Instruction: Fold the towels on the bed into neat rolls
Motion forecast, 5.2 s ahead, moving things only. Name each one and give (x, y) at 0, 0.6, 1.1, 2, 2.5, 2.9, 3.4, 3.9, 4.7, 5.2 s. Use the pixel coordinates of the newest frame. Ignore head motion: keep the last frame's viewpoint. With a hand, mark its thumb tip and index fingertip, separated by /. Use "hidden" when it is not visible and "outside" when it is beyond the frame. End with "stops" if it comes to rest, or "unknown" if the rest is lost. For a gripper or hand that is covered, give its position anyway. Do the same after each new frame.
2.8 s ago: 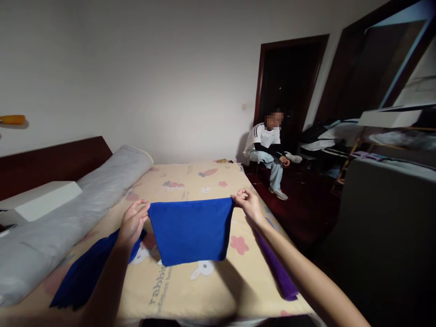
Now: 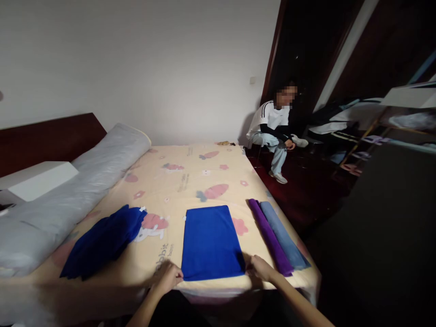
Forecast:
royal blue towel: (211, 243) (212, 243) (211, 242) (209, 235) (210, 229) (209, 226) (210, 233) (210, 241) stops
left hand: (184, 277)/(183, 281) (205, 269)/(205, 253) (208, 263)/(211, 249) (197, 235)/(200, 225) (204, 227)/(207, 218) (194, 221)/(194, 213) (205, 233)/(206, 222) (193, 269)/(198, 257) (192, 277)/(196, 261) (193, 276)/(198, 266)
right hand: (248, 272)/(247, 275) (220, 270)/(217, 256) (217, 269)/(211, 254) (218, 233)/(216, 224) (214, 230)/(211, 220) (221, 220)/(221, 212) (216, 233)/(212, 223) (232, 270)/(229, 256) (239, 274)/(232, 260) unknown

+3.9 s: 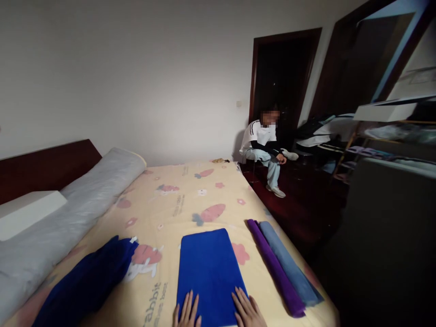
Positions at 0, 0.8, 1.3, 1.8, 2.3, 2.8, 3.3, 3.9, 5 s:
left hand: (191, 315)/(196, 297) outside/(194, 304) (191, 325)/(197, 309) outside/(187, 311) (170, 326)/(178, 322) (169, 319)/(175, 315) (180, 316)/(183, 315) (190, 313)/(191, 304) (177, 321)/(187, 304)
right hand: (237, 312)/(231, 294) (244, 319)/(236, 299) unknown

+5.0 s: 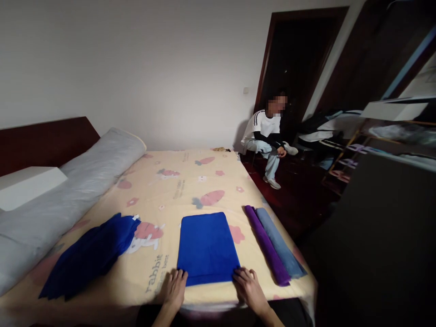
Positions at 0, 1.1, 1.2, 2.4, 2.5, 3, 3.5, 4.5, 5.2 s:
left hand: (177, 285)/(186, 273) (172, 289)/(178, 286) (172, 294)/(178, 290) (194, 282)/(199, 280) (191, 280)/(196, 278) (192, 286)/(202, 279) (187, 283)/(194, 273) (180, 279)/(185, 271) (177, 275)/(180, 273)
right hand: (238, 285)/(231, 277) (245, 277)/(245, 281) (245, 279)/(247, 284) (217, 284)/(211, 279) (220, 281)/(215, 275) (211, 290)/(202, 283) (234, 279)/(229, 272) (222, 277)/(219, 267) (233, 274)/(230, 267)

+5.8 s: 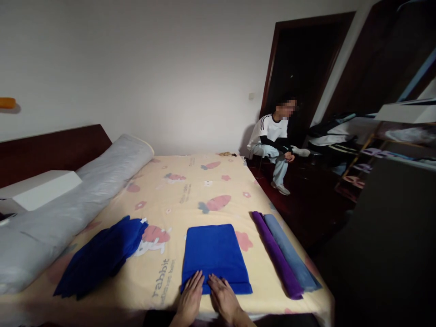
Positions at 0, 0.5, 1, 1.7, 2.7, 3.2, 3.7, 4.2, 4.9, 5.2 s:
left hand: (200, 290)/(206, 277) (189, 283)/(195, 273) (209, 306)/(215, 281) (196, 303)/(201, 283) (178, 293)/(186, 287) (177, 293)/(183, 287) (208, 301)/(215, 289) (184, 284)/(188, 277) (180, 280)/(185, 273) (202, 281)/(205, 271)
right hand: (212, 293)/(205, 281) (246, 274)/(242, 266) (216, 308)/(212, 286) (246, 301)/(237, 287) (250, 288)/(246, 286) (251, 289)/(246, 277) (223, 292)/(218, 289) (235, 282)/(232, 272) (236, 273)/(233, 264) (216, 279)/(211, 271)

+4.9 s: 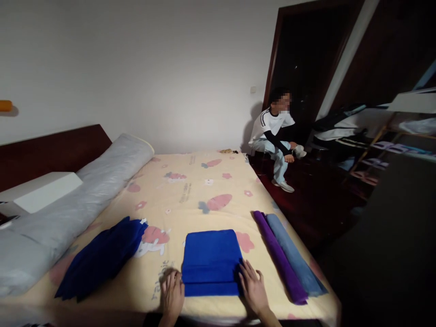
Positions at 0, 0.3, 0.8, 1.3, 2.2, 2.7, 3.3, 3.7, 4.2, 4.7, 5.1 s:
left hand: (179, 282)/(184, 274) (201, 282)/(205, 272) (204, 278)/(209, 270) (197, 275)/(203, 267) (181, 266)/(185, 261) (191, 263)/(195, 256) (199, 263)/(204, 253) (200, 261)/(206, 252) (178, 264)/(182, 254) (205, 298)/(208, 281) (184, 300)/(194, 279)
right hand: (236, 275)/(233, 266) (215, 281)/(210, 272) (215, 280)/(210, 270) (222, 274)/(218, 265) (241, 263)/(239, 255) (231, 260)/(228, 252) (218, 262)/(214, 252) (216, 266)/(211, 254) (241, 257)/(237, 248) (231, 303)/(220, 281) (242, 295)/(235, 279)

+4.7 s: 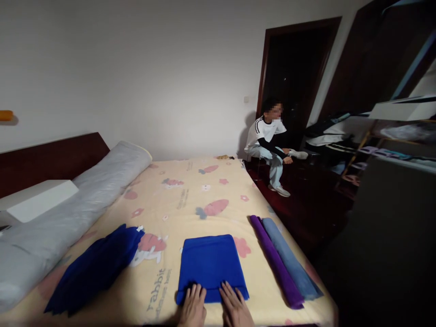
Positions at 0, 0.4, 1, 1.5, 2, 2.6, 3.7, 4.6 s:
left hand: (203, 308)/(206, 290) (181, 311)/(191, 289) (181, 300)/(192, 285) (183, 300)/(190, 293) (182, 305)/(188, 293) (202, 302)/(204, 288) (203, 290)/(205, 280) (182, 276)/(186, 265)
right hand: (230, 312)/(218, 289) (241, 304)/(233, 287) (246, 298)/(237, 287) (247, 293)/(243, 285) (250, 292)/(246, 279) (227, 298)/(221, 284) (222, 287)/(219, 278) (228, 274)/(226, 265)

